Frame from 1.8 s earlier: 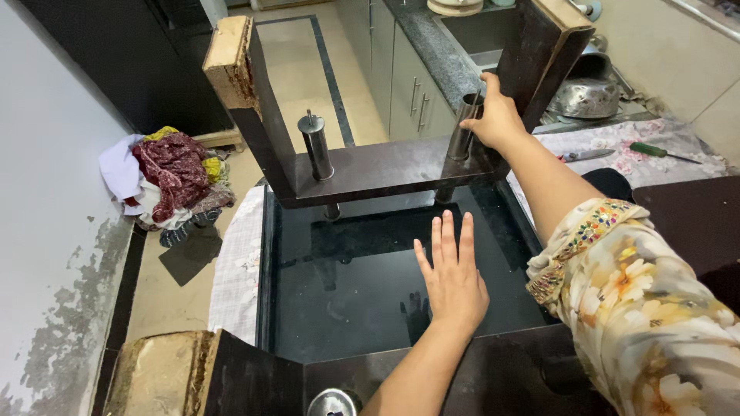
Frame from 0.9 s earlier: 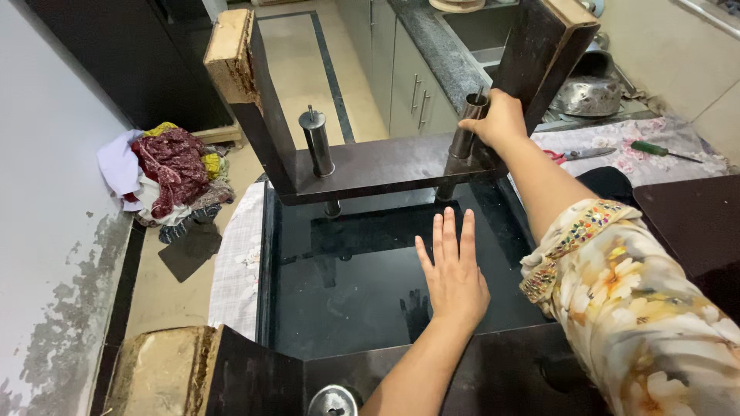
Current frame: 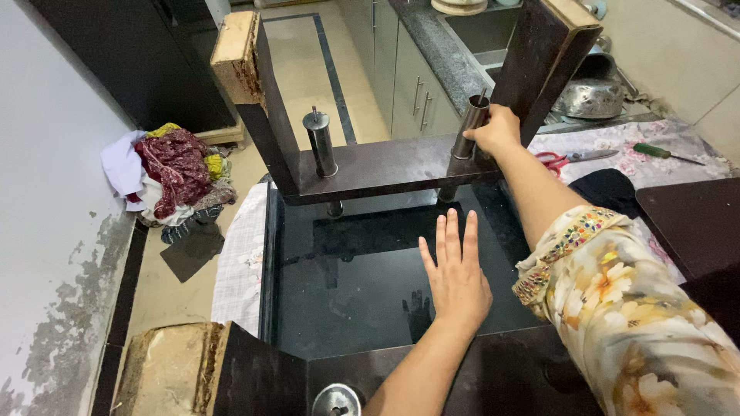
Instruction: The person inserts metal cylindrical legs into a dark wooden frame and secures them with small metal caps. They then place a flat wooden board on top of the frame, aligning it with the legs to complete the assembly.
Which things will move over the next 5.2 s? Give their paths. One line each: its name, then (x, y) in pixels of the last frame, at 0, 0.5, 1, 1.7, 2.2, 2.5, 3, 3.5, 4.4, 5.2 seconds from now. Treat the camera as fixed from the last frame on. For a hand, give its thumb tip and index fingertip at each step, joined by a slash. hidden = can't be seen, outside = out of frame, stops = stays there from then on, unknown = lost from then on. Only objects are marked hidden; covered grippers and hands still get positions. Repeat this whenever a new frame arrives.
small round metal cap: hidden hidden hidden outside outside outside outside outside outside (509, 90)
left hand: (474, 273)/(469, 212) (475, 271)/(468, 212) (470, 271)/(465, 211) (546, 278)/(545, 216) outside outside outside outside (585, 361)/(590, 341) (488, 261)/(471, 225)
right hand: (464, 134)/(478, 119) (461, 136)/(482, 122) (476, 153)/(498, 125) (668, 176)/(702, 109) outside outside outside outside outside (513, 120)/(500, 82)

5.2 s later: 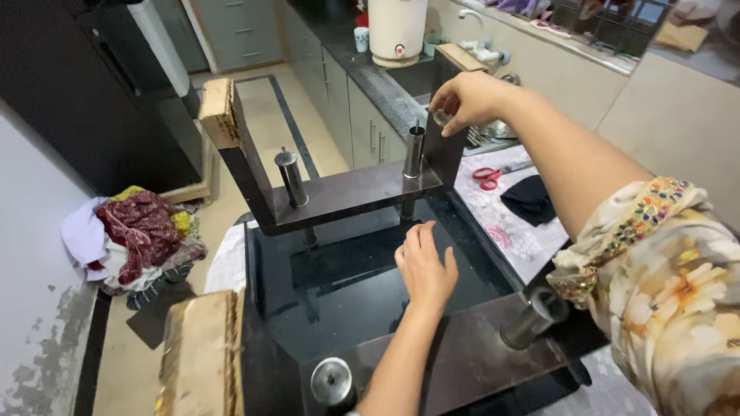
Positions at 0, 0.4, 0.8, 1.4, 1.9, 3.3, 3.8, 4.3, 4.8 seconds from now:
small round metal cap: (442, 116) (430, 112) (421, 115) (420, 120) stops
right hand: (449, 137)/(435, 110) (441, 128)/(424, 105) (430, 129)/(411, 110) (430, 134)/(412, 115) (428, 137)/(414, 118) stops

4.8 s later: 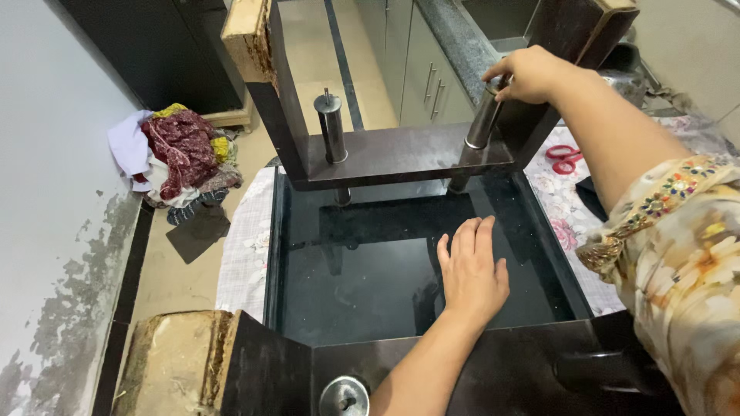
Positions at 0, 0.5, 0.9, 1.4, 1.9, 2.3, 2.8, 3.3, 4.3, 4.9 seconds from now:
left hand: (502, 265)/(489, 219) (503, 266)/(489, 219) (504, 266)/(489, 220) (503, 266)/(489, 219) (504, 266)/(489, 220) (504, 267)/(490, 220) (498, 260)/(476, 205) (497, 261)/(473, 204) (498, 262)/(475, 204) (493, 265)/(469, 207)
right hand: (500, 102)/(485, 78) (501, 101)/(485, 79) (492, 104)/(488, 76) (492, 109)/(488, 78) (499, 112)/(487, 69) (496, 104)/(494, 78) (489, 97)/(498, 72) (485, 104)/(513, 68) (482, 103)/(531, 43) (492, 131)/(537, 50)

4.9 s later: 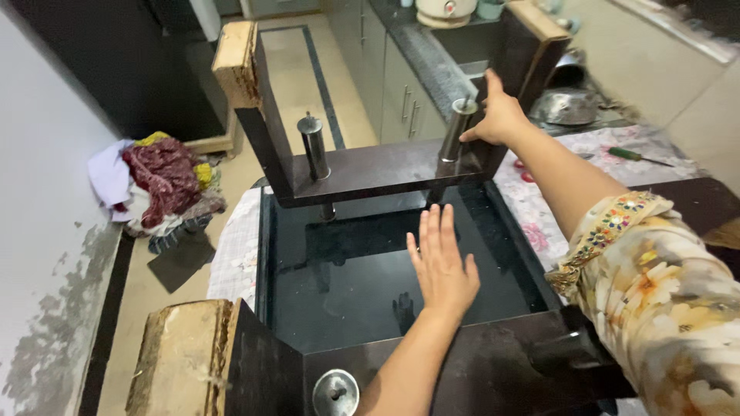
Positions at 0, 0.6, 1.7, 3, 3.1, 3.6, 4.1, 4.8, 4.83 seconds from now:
flat dark brown wooden board: (694, 208) (694, 208) (694, 208) (694, 208) (694, 208) (728, 288) (724, 286) outside outside
left hand: (471, 260)/(444, 208) (474, 259)/(461, 207) outside outside/(724, 326) (723, 344)/(703, 318) (681, 326)/(656, 315) (695, 320)/(661, 308) outside outside
right hand: (463, 141)/(495, 69) (519, 113)/(528, 76) outside outside outside outside outside outside outside

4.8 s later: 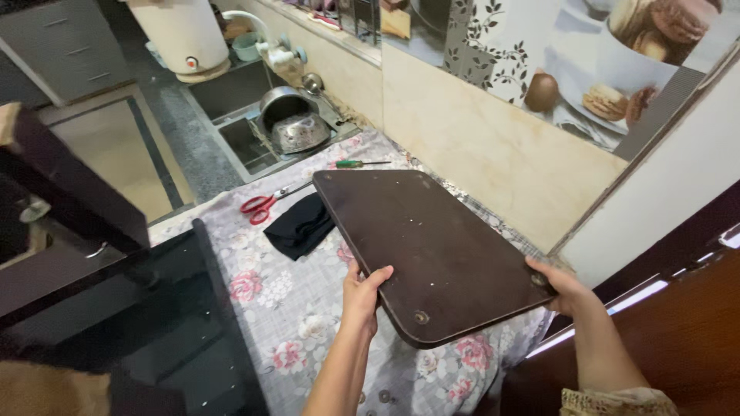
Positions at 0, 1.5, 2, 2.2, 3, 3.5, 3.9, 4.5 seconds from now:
flat dark brown wooden board: (430, 246) outside outside outside outside outside outside outside
right hand: (533, 258)/(540, 262) outside outside outside outside outside outside outside

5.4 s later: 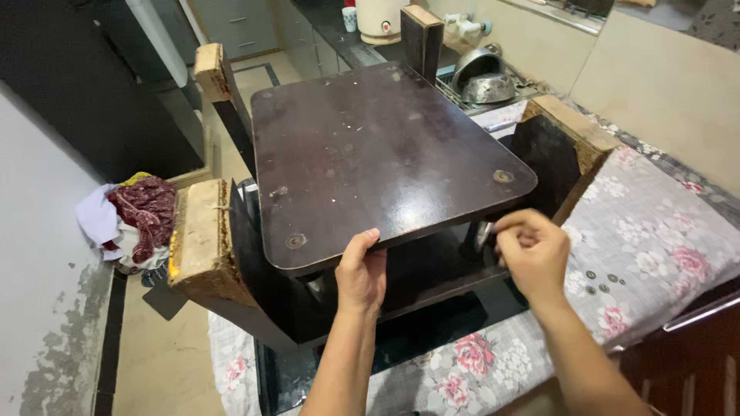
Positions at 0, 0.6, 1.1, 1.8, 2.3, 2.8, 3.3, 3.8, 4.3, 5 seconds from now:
left hand: (369, 233)/(369, 237) (368, 246)/(368, 247) (368, 252)/(373, 249) (369, 251)/(370, 251) (366, 251)/(370, 253) (372, 245)/(374, 246) (373, 239)/(368, 235) (374, 238)/(371, 232) (377, 239)/(375, 241) (380, 240)/(377, 243)
right hand: (500, 232)/(494, 224) (494, 216)/(497, 211) (492, 214)/(495, 205) (491, 213)/(494, 204) (490, 214)/(492, 208) (416, 281)/(419, 276) (373, 259)/(371, 255) (365, 253)/(355, 256) (395, 238)/(397, 233) (376, 240)/(367, 230)

